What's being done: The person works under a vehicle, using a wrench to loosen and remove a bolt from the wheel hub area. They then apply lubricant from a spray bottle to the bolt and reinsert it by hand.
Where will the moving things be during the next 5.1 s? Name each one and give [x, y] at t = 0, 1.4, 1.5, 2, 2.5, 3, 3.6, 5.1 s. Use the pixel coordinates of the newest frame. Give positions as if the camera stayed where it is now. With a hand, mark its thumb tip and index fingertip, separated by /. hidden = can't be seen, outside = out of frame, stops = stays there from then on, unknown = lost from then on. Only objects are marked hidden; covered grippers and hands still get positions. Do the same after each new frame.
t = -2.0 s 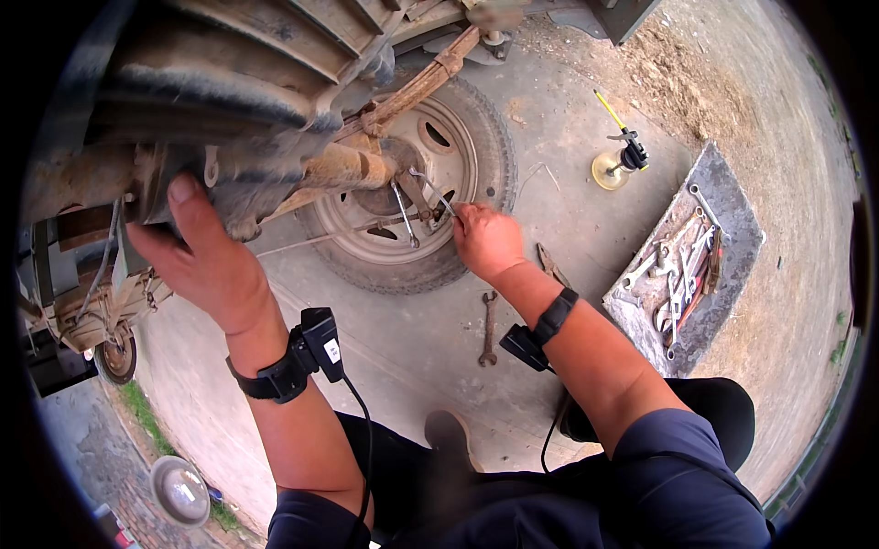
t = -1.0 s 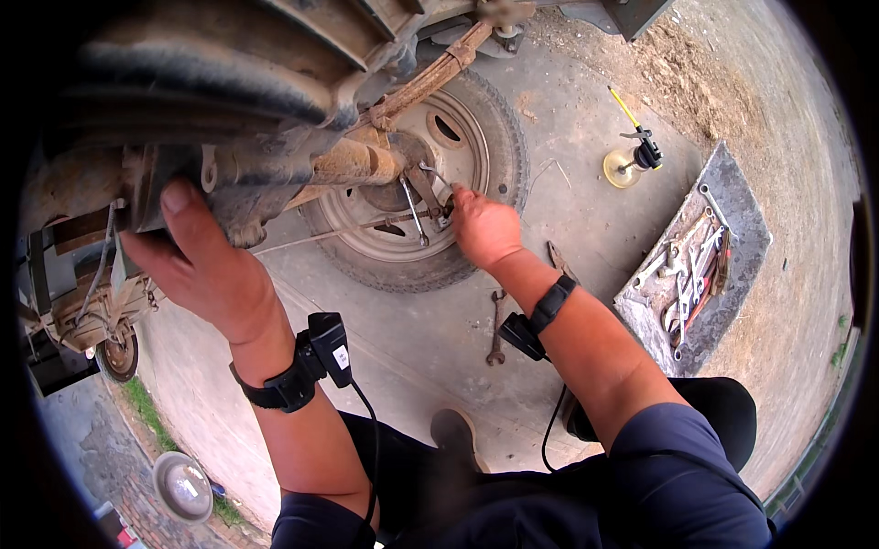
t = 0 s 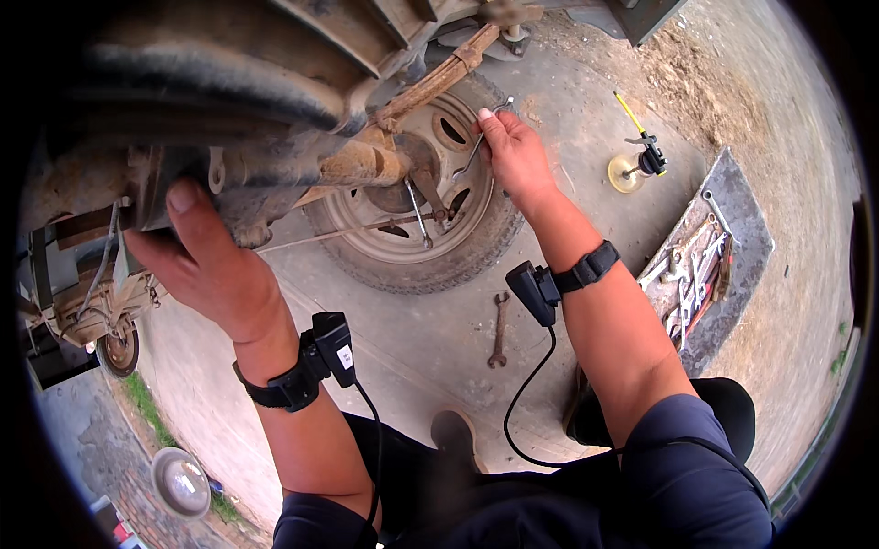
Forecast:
offset ring wrench: [479, 139] [408, 112] [404, 110] [410, 107] [410, 113] [407, 130] [447, 199] [468, 183]
left hand: [164, 194]/[146, 167] [207, 202]/[151, 185] [207, 201]/[152, 185] [207, 199]/[147, 181] [185, 201]/[135, 185] [157, 209]/[137, 184] [163, 193]/[137, 178] [158, 191]/[144, 170]
right hand: [480, 116]/[476, 138] [407, 119]/[416, 126] [406, 119]/[413, 126] [408, 116]/[416, 124] [406, 125]/[416, 131] [405, 143]/[417, 144] [460, 232]/[451, 212] [487, 197]/[474, 177]

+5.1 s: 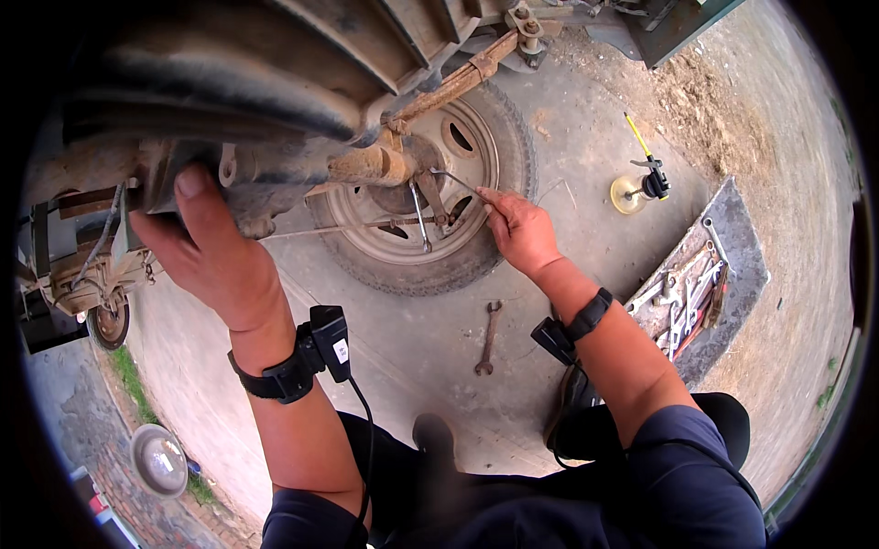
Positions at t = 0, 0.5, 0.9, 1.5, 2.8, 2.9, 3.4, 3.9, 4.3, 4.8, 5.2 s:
offset ring wrench: [472, 191] [479, 150] [437, 140] [429, 127] [440, 134] [444, 137] [461, 167] [467, 192] [465, 202] [500, 123] [494, 124]
right hand: [490, 207]/[479, 186] [486, 128]/[482, 142] [427, 107]/[440, 126] [420, 98]/[426, 121] [435, 110]/[435, 124] [441, 115]/[440, 129] [468, 158]/[466, 172] [476, 203]/[471, 193] [479, 224]/[469, 205] [510, 104]/[504, 112] [489, 109]/[474, 132]

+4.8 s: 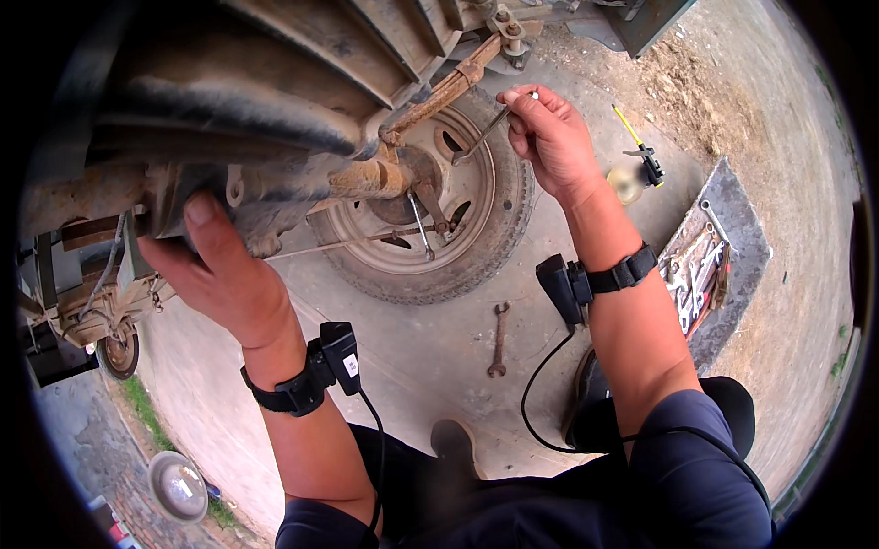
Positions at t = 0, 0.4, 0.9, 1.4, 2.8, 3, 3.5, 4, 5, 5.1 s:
offset ring wrench: [492, 126] [487, 128] [451, 149] [432, 146] [421, 138] [420, 136] [419, 132] [422, 147] [448, 189] [450, 193]
left hand: [178, 198]/[150, 179] [172, 207]/[151, 181] [164, 225]/[151, 190] [171, 216]/[147, 189] [308, 268]/[299, 261] [400, 258]/[383, 252] [424, 252]/[424, 248] [438, 248]/[431, 248] stops
right hand: [500, 107]/[495, 116] [480, 114]/[468, 138] [442, 155]/[450, 161] [425, 156]/[435, 166] [416, 154]/[429, 164] unknown

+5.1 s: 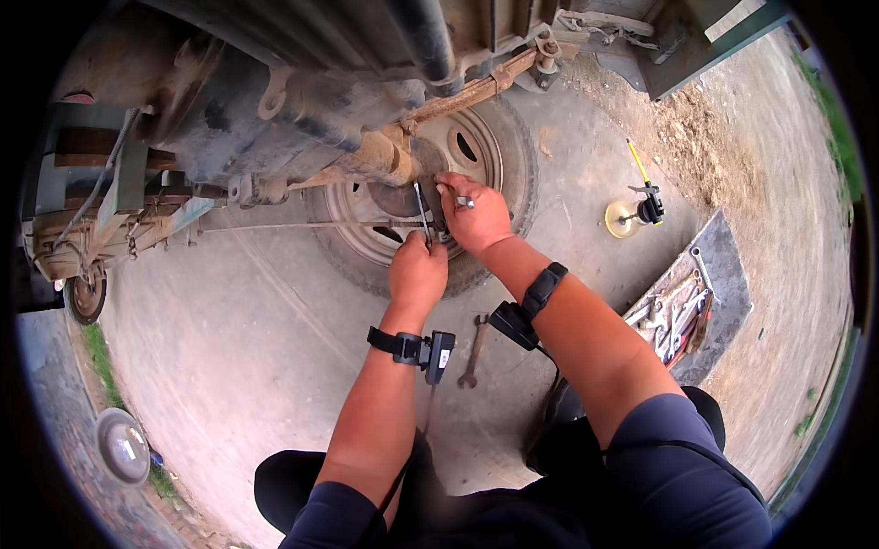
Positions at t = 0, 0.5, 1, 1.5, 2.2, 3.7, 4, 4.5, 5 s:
offset ring wrench: [453, 194] [448, 191] [459, 207] [466, 205] [463, 207] [458, 203] [480, 183] [469, 164] [466, 144]
right hand: [444, 187]/[441, 177] [450, 176]/[438, 188] [467, 222]/[461, 242] [474, 229]/[483, 230] [484, 234]/[491, 232] [466, 221]/[475, 222] [485, 206]/[489, 200] [478, 163]/[475, 162] [458, 122]/[464, 137]

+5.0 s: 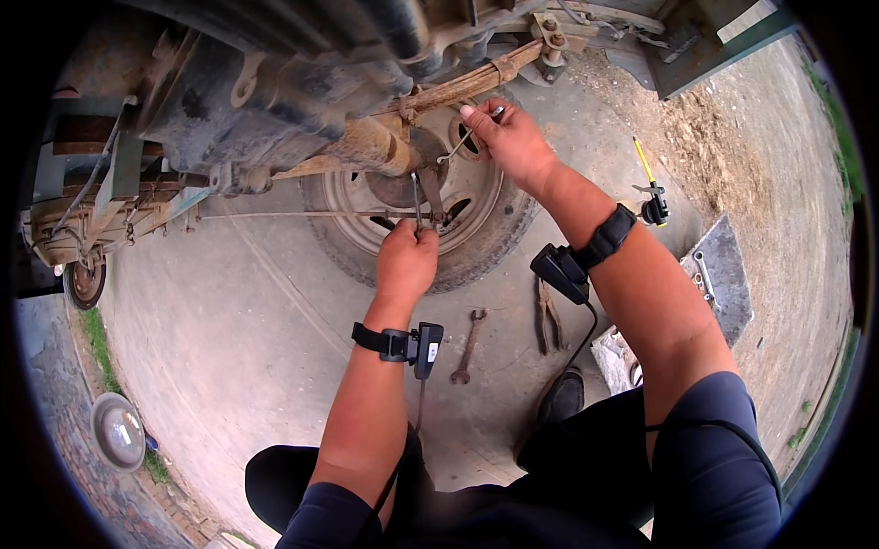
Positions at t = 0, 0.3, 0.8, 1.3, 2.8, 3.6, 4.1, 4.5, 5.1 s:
offset ring wrench: [467, 136] [463, 139] [455, 140] [448, 127] [440, 134] [458, 195] [470, 157] [470, 143] [465, 132]
right hand: [459, 113]/[466, 128] [457, 114]/[462, 130] [457, 120]/[450, 130] [444, 129]/[448, 146] [433, 144]/[445, 151] [462, 208]/[450, 194] [465, 162]/[459, 158] [461, 138]/[463, 151] [458, 130]/[458, 139]

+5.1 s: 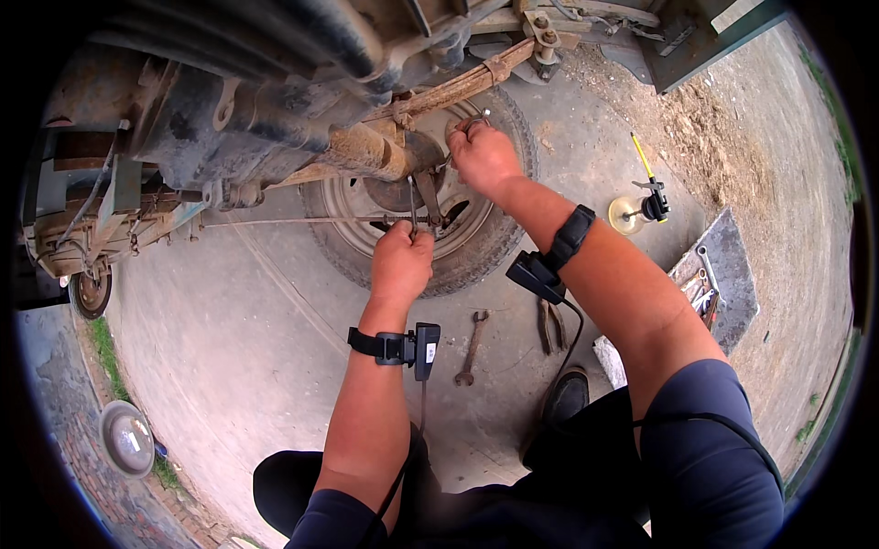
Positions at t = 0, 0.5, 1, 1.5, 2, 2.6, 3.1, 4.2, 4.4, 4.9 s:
offset ring wrench: [461, 135] [446, 124] [447, 127] [427, 139] [452, 200] [473, 179] [467, 157] [443, 150] [445, 148] [454, 201]
right hand: [454, 132]/[455, 141] [437, 124]/[446, 131] [436, 128]/[447, 139] [422, 143]/[438, 153] [465, 224]/[450, 207] [467, 187]/[469, 177] [462, 130]/[466, 157] [439, 153]/[443, 162] [441, 151]/[442, 154] [463, 217]/[451, 207]

